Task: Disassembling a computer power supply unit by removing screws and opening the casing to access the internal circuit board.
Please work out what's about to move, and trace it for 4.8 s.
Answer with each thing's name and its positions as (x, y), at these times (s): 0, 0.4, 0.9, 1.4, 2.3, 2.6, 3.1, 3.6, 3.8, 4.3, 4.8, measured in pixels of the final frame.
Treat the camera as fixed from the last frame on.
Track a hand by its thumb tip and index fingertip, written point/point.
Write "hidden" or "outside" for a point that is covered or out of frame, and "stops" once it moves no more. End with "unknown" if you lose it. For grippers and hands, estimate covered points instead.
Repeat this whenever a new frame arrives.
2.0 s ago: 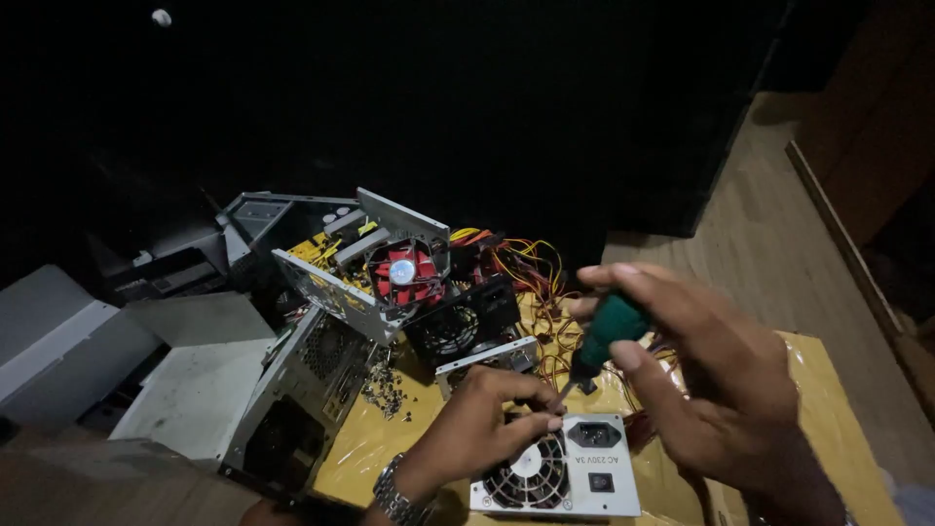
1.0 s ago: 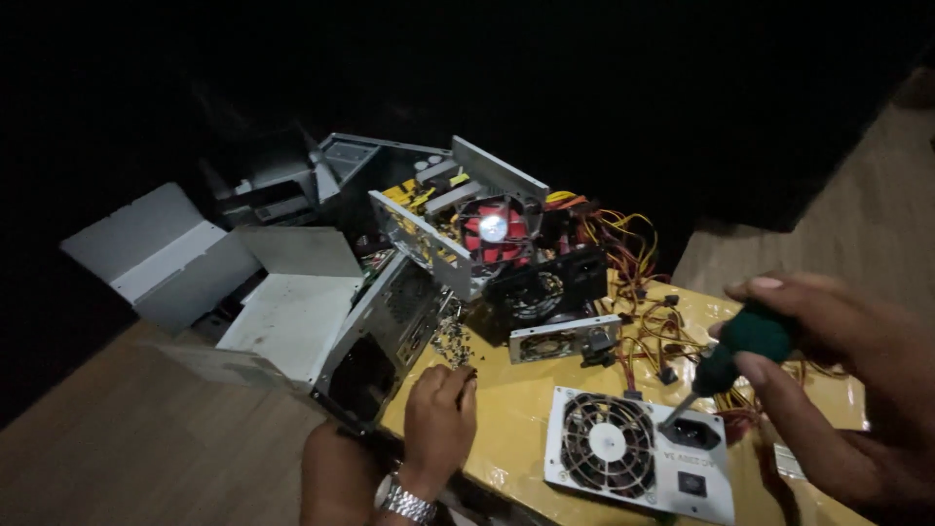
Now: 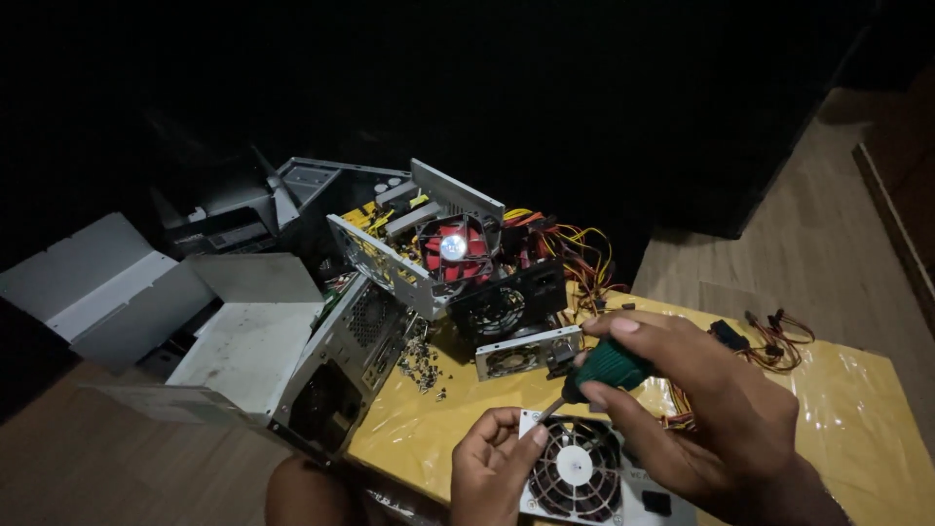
green-handled screwdriver: (596, 377) (595, 404) (597, 397) (602, 401) (613, 384) (616, 386) (655, 392) (641, 392) (634, 390) (627, 382) (622, 375)
grey power supply unit with wire fan grille: (602, 473) (600, 477) (613, 479) (617, 480) (619, 482) (619, 484) (628, 479) (624, 481) stops
small silver screw: (538, 419) (544, 425) (553, 433) (556, 432) (554, 432) (552, 432) (558, 421) (560, 429) (556, 432) (554, 428) (555, 424)
left hand: (537, 437)/(530, 421) (540, 449)/(533, 435) (551, 454)/(546, 437) (556, 455)/(549, 432) (555, 450)/(521, 400) (558, 447)/(558, 432) (555, 437)/(560, 424) (554, 436)/(557, 427) (553, 449)/(556, 415) (557, 445)/(557, 424) (554, 440)/(552, 422)
right hand: (591, 395)/(627, 328) (580, 430)/(617, 367) (626, 432)/(606, 357) (616, 436)/(628, 366) (645, 405)/(641, 341) (655, 423)/(638, 355) (680, 399)/(685, 333) (652, 402)/(682, 353) (651, 408)/(666, 361) (634, 390)/(657, 342) (653, 401)/(649, 317)

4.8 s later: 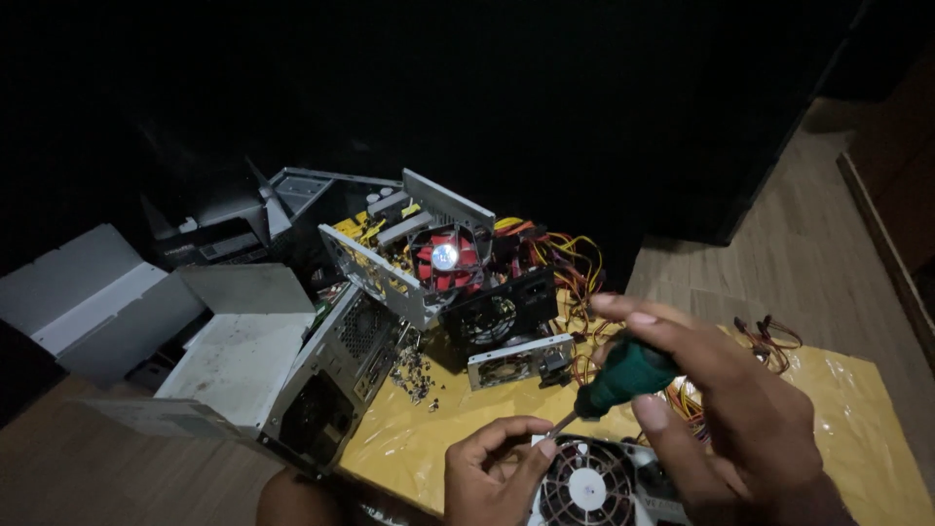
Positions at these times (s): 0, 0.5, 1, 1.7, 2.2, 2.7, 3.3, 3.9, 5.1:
green-handled screwdriver: (611, 384) (607, 382) (692, 339) (572, 354) (573, 357) (619, 349) (592, 421) (589, 421) (577, 444)
grey power supply unit with wire fan grille: (612, 487) (613, 488) (614, 482) (608, 477) (606, 476) (608, 465) stops
left hand: (548, 451)/(546, 433) (547, 453)/(547, 433) (541, 432)/(542, 424) (454, 415)/(456, 406) (452, 425)/(449, 408) (557, 512)/(530, 474) (562, 509)/(538, 491) (562, 511)/(540, 492) (563, 516)/(545, 499)
right hand: (641, 410)/(635, 327) (638, 406)/(634, 334) (686, 413)/(633, 363) (561, 417)/(533, 374) (565, 412)/(541, 375) (616, 380)/(582, 297) (581, 454)/(603, 364) (566, 446)/(613, 361) (565, 476)/(577, 400)

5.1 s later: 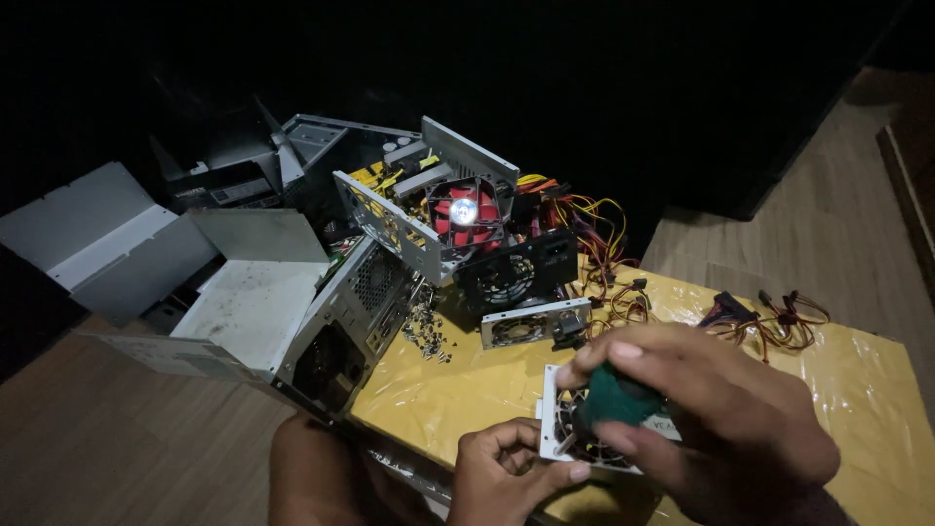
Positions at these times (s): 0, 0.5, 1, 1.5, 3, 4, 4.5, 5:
green-handled screwdriver: (611, 405) (614, 409) (622, 404) (623, 405) (612, 363) (617, 375) (701, 342) (763, 408)
left hand: (576, 476)/(558, 458) (576, 476)/(558, 459) (576, 477)/(562, 459) (576, 475)/(560, 461) (557, 462)/(553, 451) (444, 368)/(438, 348) (623, 463)/(560, 354) (611, 445)/(570, 356)
right hand: (595, 436)/(615, 359) (627, 446)/(611, 374) (593, 448)/(623, 351) (665, 432)/(639, 366) (581, 393)/(565, 346) (595, 405)/(576, 362) (704, 362)/(664, 307) (733, 443)/(760, 353)

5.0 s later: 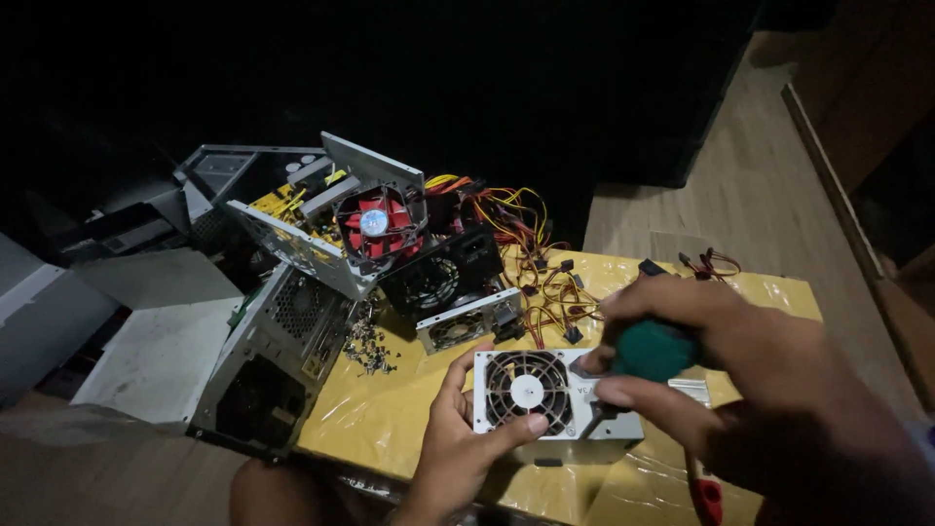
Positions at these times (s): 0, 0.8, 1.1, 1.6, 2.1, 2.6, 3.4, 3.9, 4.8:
green-handled screwdriver: (637, 368) (603, 343) (636, 373) (595, 345) (596, 374) (609, 357) (601, 336) (595, 328) (602, 330)
small silver screw: (579, 437) (563, 431) (568, 429) (562, 430) (560, 431) (566, 435) (586, 441) (584, 439) (575, 429)
left hand: (532, 427)/(492, 347) (534, 427)/(497, 354) (532, 427)/(494, 353) (528, 422)/(492, 350) (534, 430)/(479, 328) (537, 431)/(493, 336) (547, 418)/(563, 399) (542, 415)/(552, 387) (574, 442)/(572, 439)
right hand: (619, 406)/(627, 317) (583, 371)/(600, 288) (578, 397)/(662, 386) (587, 383)/(572, 263) (641, 405)/(583, 328) (638, 380)/(594, 317) (620, 335)/(582, 263) (582, 328)/(559, 283) (604, 316)/(578, 264)

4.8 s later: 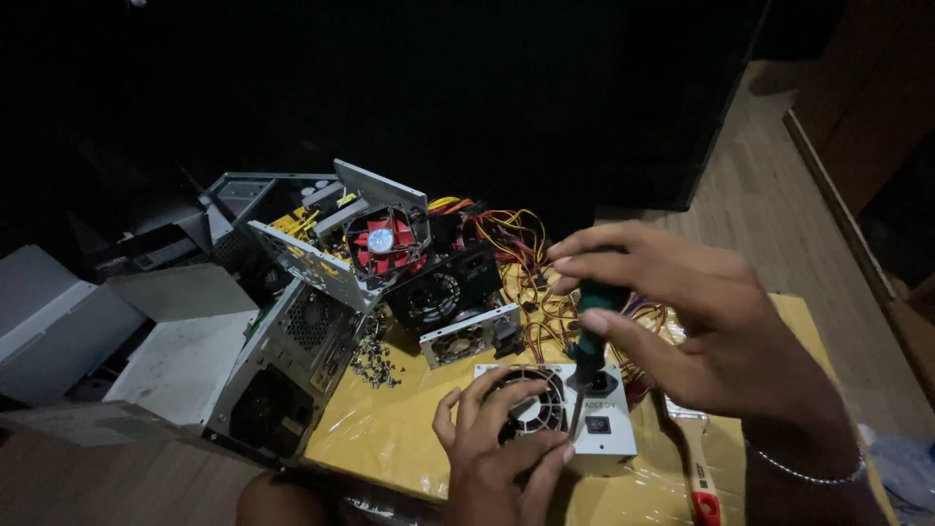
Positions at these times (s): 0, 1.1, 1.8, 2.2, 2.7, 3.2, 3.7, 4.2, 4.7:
green-handled screwdriver: (590, 345) (563, 337) (569, 337) (575, 341) (579, 339) (630, 329) (744, 325) outside outside
grey power supply unit with wire fan grille: (554, 416) (544, 425) (548, 426) (550, 426) (544, 424) (553, 480) (563, 463) (549, 460) (537, 454)
left hand: (570, 460)/(569, 457) (555, 445)/(553, 446) (392, 408)/(391, 402) (394, 397)/(398, 394) (447, 404)/(463, 398) (504, 485)/(511, 473) (501, 521)/(503, 508) outside/(498, 460) (582, 477)/(589, 467)
right hand: (593, 332)/(568, 283) (555, 385)/(532, 369) (559, 385)/(530, 363) (563, 388)/(535, 364) (556, 388)/(527, 353) (597, 307)/(569, 302) (766, 296)/(794, 257) (830, 518)/(875, 506) outside

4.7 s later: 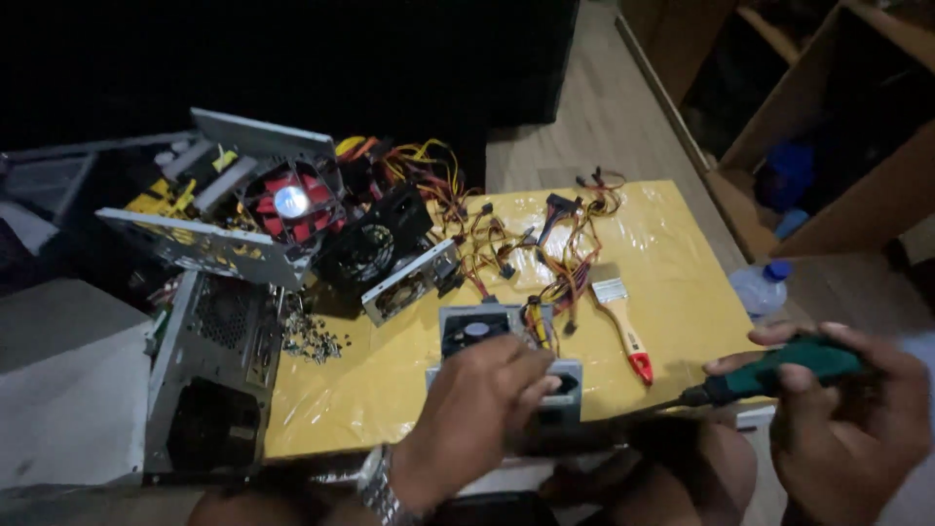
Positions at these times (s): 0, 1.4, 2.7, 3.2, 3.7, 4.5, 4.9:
green-handled screwdriver: (738, 384) (688, 315) (564, 177) (574, 140) stops
grey power supply unit with wire fan grille: (503, 373) (525, 348) (494, 314) (492, 293) stops
left hand: (550, 378)/(552, 367) (540, 329)/(553, 296) (519, 288)/(530, 258) (525, 274)/(538, 250) (516, 274)/(549, 250) (519, 275)/(539, 259) (519, 275)/(541, 258)
right hand: (791, 372)/(834, 337) (695, 347)/(799, 274) (592, 171)/(544, 105) (587, 143)/(563, 81) (565, 159)/(565, 107) (575, 139)/(569, 89) (596, 131)/(564, 95)

